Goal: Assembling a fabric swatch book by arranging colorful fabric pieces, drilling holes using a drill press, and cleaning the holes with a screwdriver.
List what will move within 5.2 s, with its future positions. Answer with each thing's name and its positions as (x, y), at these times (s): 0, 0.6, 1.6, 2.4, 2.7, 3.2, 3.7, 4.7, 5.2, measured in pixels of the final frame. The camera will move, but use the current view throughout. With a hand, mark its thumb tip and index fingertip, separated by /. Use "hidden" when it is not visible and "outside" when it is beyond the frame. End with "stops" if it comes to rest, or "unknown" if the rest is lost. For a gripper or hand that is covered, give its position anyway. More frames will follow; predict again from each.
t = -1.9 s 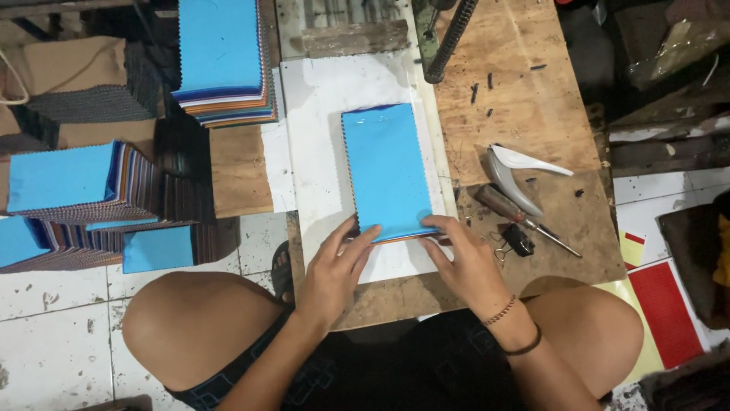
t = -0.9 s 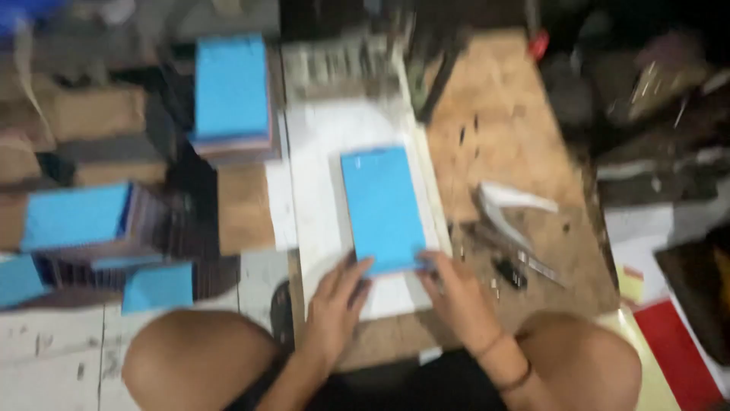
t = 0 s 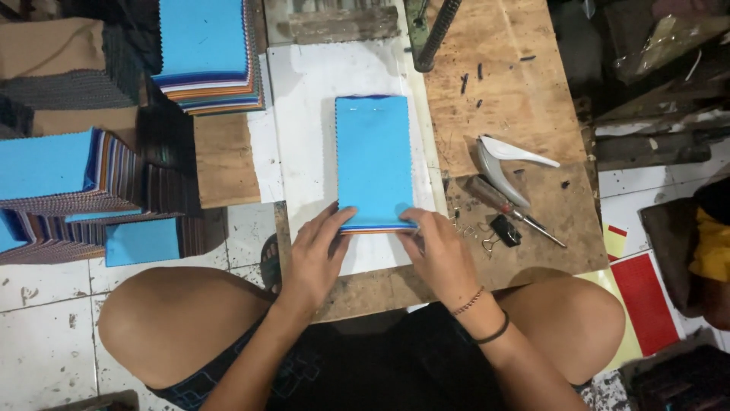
blue-topped fabric swatch book: (374, 163) (359, 171) (361, 148) (360, 151) (361, 149) (364, 150) (361, 153) (357, 152) (353, 151)
left hand: (348, 234)/(356, 207) (328, 250)/(292, 210) (317, 207)/(301, 156) (344, 223)/(343, 203) (348, 222)/(344, 198) (352, 222)/(351, 199) (344, 225)/(343, 206) (349, 230)/(338, 198) (347, 237)/(345, 224)
right hand: (398, 236)/(401, 219) (406, 187)/(396, 166) (411, 112)/(421, 96) (393, 219)/(401, 203) (396, 216)/(406, 203) (400, 217)/(404, 198) (398, 220)/(399, 213) (403, 223)/(405, 202) (372, 211)/(375, 200)

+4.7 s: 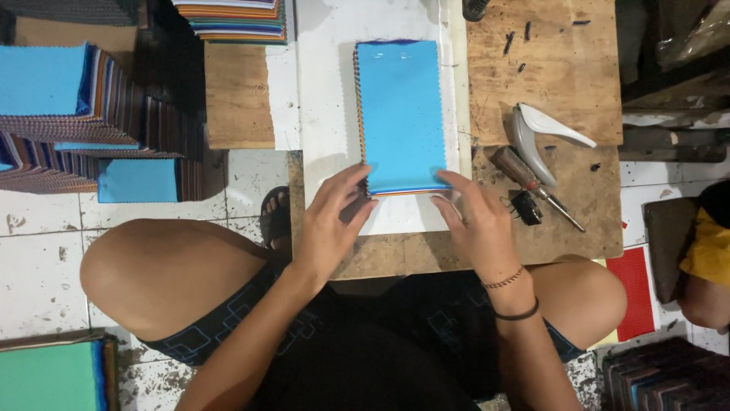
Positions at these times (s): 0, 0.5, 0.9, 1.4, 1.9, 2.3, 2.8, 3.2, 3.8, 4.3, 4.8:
left hand: (378, 203)/(370, 167) (374, 211)/(374, 196) (372, 207)/(379, 194) (373, 209)/(379, 197) (374, 207)/(376, 199) (374, 207)/(379, 198) (378, 208)/(379, 194) (371, 213)/(356, 200) (369, 209)/(369, 203) (376, 185)/(368, 202) (375, 183)/(362, 209)
right hand: (434, 202)/(442, 179) (404, 185)/(410, 173) (412, 184)/(413, 170) (411, 180)/(413, 172) (409, 190)/(411, 177) (414, 143)/(402, 114) (397, 208)/(400, 188) (396, 197)/(402, 185) (398, 185)/(401, 173) (397, 177)/(408, 162) (396, 126)/(402, 107)

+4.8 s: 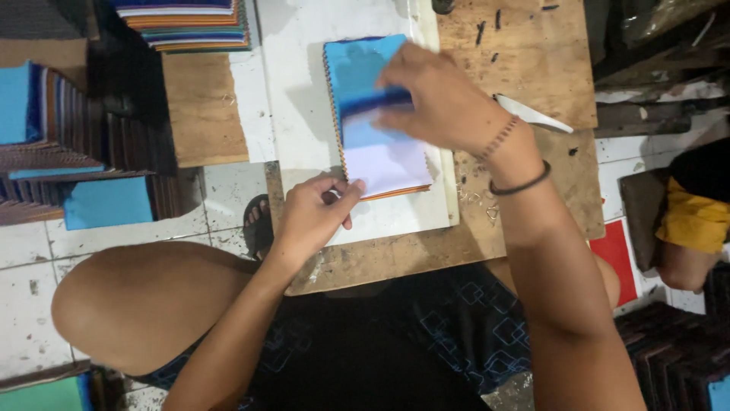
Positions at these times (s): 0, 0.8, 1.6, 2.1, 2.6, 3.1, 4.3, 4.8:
black binder clip: (507, 204) (498, 204) (383, 220) (365, 226) (373, 214) (407, 214) (477, 169) (477, 169)
left hand: (362, 183)/(351, 211) (364, 183)/(357, 208) (371, 217)/(354, 196) (369, 190)/(359, 209) (373, 191)/(361, 208) (370, 191)/(357, 205) (368, 204)/(364, 187) (369, 207)/(366, 193)
right hand: (378, 123)/(382, 104) (520, 203)/(525, 203) (398, 227)/(380, 254) (384, 239)/(375, 265) (392, 226)/(380, 255) (427, 229)/(409, 253) (412, 193)/(413, 177) (415, 191)/(417, 181)

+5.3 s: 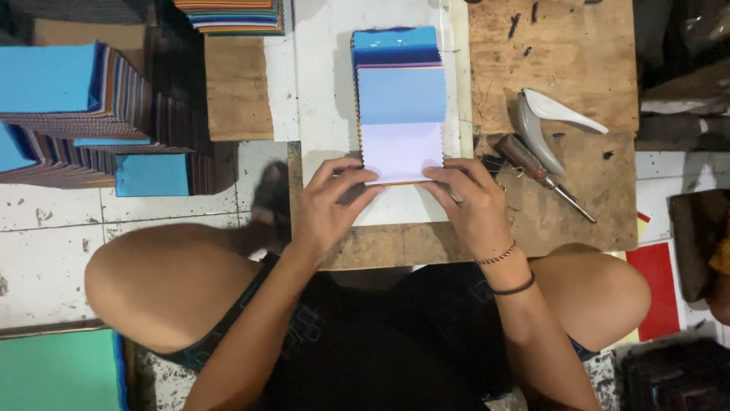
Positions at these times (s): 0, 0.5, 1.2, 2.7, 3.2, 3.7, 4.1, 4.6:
black binder clip: (492, 167) (492, 167) hidden (488, 175) (390, 217) (386, 219) (382, 220) (376, 209)
left hand: (381, 191)/(376, 177) (375, 186)/(371, 174) (372, 204)/(352, 164) (382, 195)/(365, 182) (389, 215)/(365, 179) (381, 217)/(369, 184) (373, 175)/(369, 193) (387, 173)/(374, 193)
right hand: (424, 182)/(426, 173) (423, 182)/(428, 166) (407, 185)/(409, 171) (514, 171)/(526, 186) (419, 231)/(410, 242) (400, 230)/(399, 237) (396, 237)/(388, 254) (394, 222)/(385, 244)

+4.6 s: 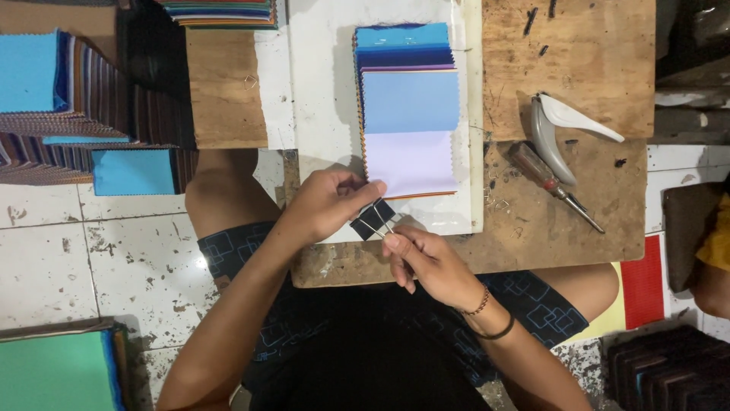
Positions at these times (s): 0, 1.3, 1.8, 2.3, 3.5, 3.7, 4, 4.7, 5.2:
blue-topped fabric swatch book: (406, 111) (411, 112) (411, 111) (403, 123) (399, 131) (393, 138) (389, 138) stops
black binder clip: (373, 219) (423, 185) (420, 186) (416, 193) (414, 222) (418, 227) (418, 227) (419, 220) (423, 223)
left hand: (386, 182)/(371, 200) (394, 183)/(382, 200) (392, 187)/(376, 194) (402, 155)/(364, 103) (378, 187)/(358, 138) (383, 207)/(357, 151) (397, 212)/(348, 158) (365, 235)/(341, 171) (385, 235)/(394, 201)
right hand: (393, 234)/(383, 256) (432, 205)/(406, 224) (429, 205)/(405, 225) (447, 220)/(424, 230) (436, 166)/(454, 142) (434, 169)/(451, 142) (451, 164)/(447, 137) (444, 171)/(452, 143) (441, 177)/(453, 146)

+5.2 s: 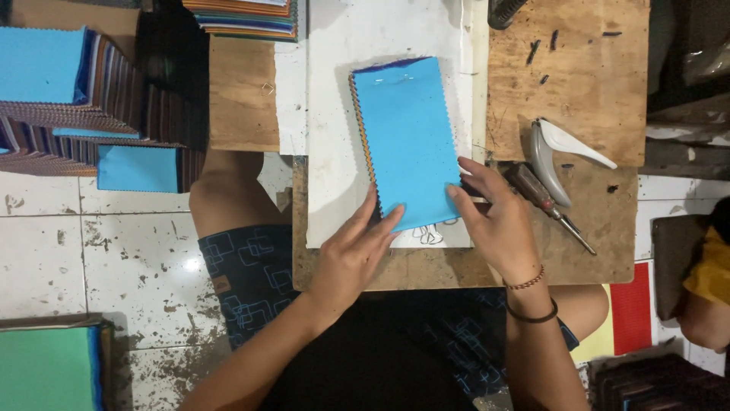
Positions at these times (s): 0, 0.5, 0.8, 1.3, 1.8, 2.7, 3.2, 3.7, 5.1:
blue-topped fabric swatch book: (406, 144) (414, 162) (421, 171) (431, 181) (420, 204) (411, 207) (412, 206) (408, 206) (438, 203)
black binder clip: (428, 233) (454, 247) (454, 258) (462, 266) hidden hidden hidden hidden hidden
white and gray staple remover: (558, 148) (558, 148) (558, 148) (581, 158) (403, 178) (361, 175) (362, 174) (358, 177) (371, 181)
left hand: (391, 242)/(403, 210) (413, 264)/(402, 218) (380, 162)/(355, 118) (370, 130)/(367, 108) (355, 162)/(353, 148) (362, 162)/(351, 160) (364, 163)/(355, 161) (360, 164)/(350, 166) (359, 162)/(358, 166)
right hand: (449, 190)/(462, 160) (468, 199)/(477, 165) (518, 176)/(526, 162) (560, 172)/(577, 139) (410, 191)/(411, 151) (386, 186)/(393, 167) (388, 186)/(397, 171) (385, 195)/(396, 176) (385, 194)/(385, 175)

